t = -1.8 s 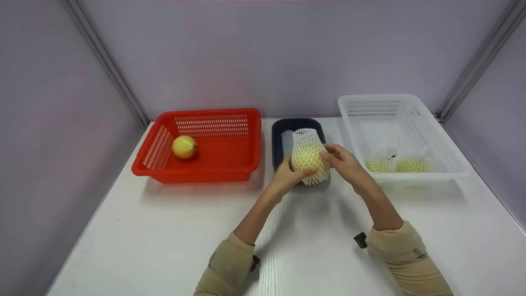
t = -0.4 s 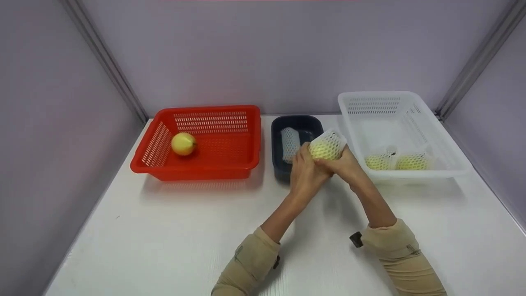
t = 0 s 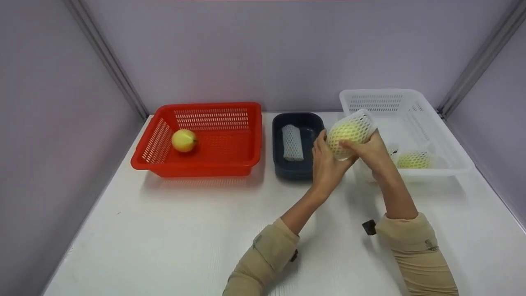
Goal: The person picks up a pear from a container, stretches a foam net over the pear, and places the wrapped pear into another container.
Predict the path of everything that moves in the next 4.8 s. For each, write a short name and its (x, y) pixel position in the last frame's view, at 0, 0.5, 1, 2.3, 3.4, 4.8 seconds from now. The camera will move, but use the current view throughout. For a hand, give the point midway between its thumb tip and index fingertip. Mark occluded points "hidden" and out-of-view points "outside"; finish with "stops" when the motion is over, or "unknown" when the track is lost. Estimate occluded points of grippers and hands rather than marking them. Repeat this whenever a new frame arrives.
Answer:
yellow pear wrapped in white foam net: (349, 135) (391, 103) (389, 102) (372, 137) stops
left hand: (341, 143) (365, 163) (372, 163) (373, 164) (373, 164) (366, 165)
right hand: (349, 131) (385, 101) (389, 98) (372, 130) (372, 129) (380, 115)

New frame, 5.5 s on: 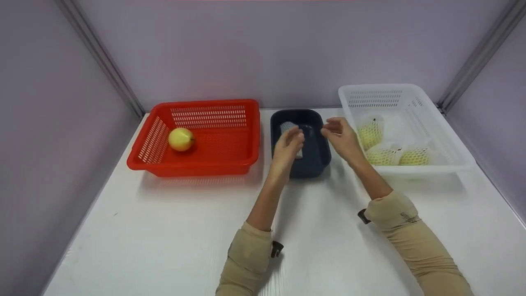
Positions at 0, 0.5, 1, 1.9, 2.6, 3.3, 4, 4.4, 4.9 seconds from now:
yellow pear: (181, 139) (181, 139) (181, 139) (182, 139) (183, 141) (186, 145) (191, 137) (196, 132) (206, 129)
left hand: (300, 131) (297, 130) (265, 117) (186, 133) (181, 136) (184, 142) (187, 134) (193, 131) (204, 130)

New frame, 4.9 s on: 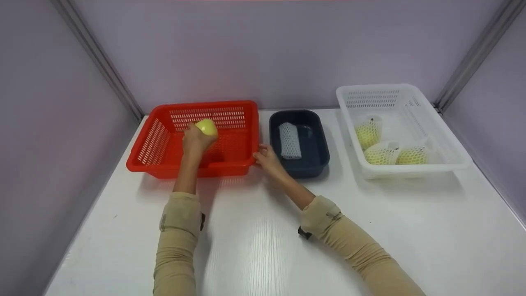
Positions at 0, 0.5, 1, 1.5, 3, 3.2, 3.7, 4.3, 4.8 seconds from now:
yellow pear: (205, 131) (216, 131) (243, 129) (275, 138) (310, 194) (308, 197) stops
left hand: (203, 132) (215, 132) (243, 129) (276, 138) (307, 195) (305, 198) (302, 202) stops
right hand: (255, 149) (257, 148) (267, 129) (280, 135) (307, 193) (306, 196) stops

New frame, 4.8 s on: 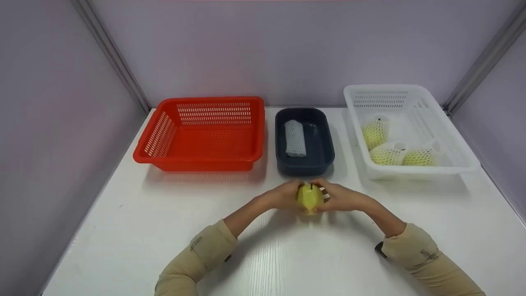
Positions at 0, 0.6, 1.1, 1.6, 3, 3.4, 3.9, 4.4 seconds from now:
white foam net sleeve: (295, 138) (295, 138) (295, 138) (295, 138) (295, 138) (293, 138) (296, 128) (305, 126)
left hand: (305, 200) (302, 197) (279, 168) (278, 159) stops
right hand: (310, 196) (308, 198) (311, 181) (306, 151) (297, 143) (302, 147) (306, 144) (311, 145)

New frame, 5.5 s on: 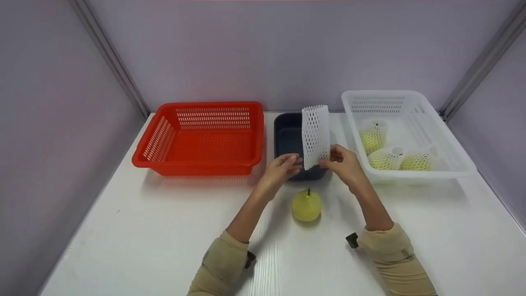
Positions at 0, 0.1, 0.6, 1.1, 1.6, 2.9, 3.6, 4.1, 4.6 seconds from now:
white foam net sleeve: (316, 136) (316, 136) (315, 140) (314, 145) (322, 149) (323, 171) (326, 169) (315, 170) (312, 194)
left hand: (296, 157) (298, 158) (303, 163) (307, 168) (301, 162) (308, 173) (302, 162) (297, 167) (293, 193)
right hand: (319, 156) (320, 156) (319, 159) (315, 163) (316, 160) (331, 157) unknown

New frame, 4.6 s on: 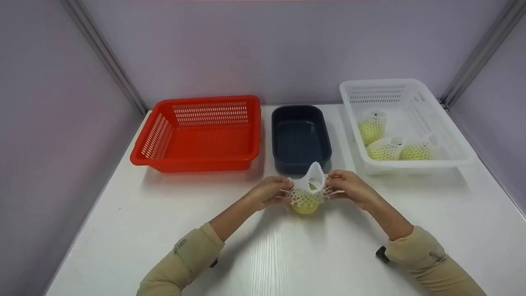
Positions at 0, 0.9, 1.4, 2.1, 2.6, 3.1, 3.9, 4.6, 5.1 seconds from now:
yellow pear: (305, 200) (306, 200) (306, 200) (306, 200) (306, 201) (306, 200) (312, 148) (315, 136) (316, 135)
white foam net sleeve: (310, 187) (307, 180) (306, 184) (307, 191) (306, 192) (307, 195) (313, 144) (316, 130) (317, 131)
left hand: (292, 187) (302, 189) (303, 195) (297, 200) (302, 197) (297, 204) (298, 150) (299, 138) (299, 137)
right hand: (322, 182) (308, 185) (309, 193) (312, 197) (308, 193) (310, 198) (322, 148) (329, 136) (325, 141)

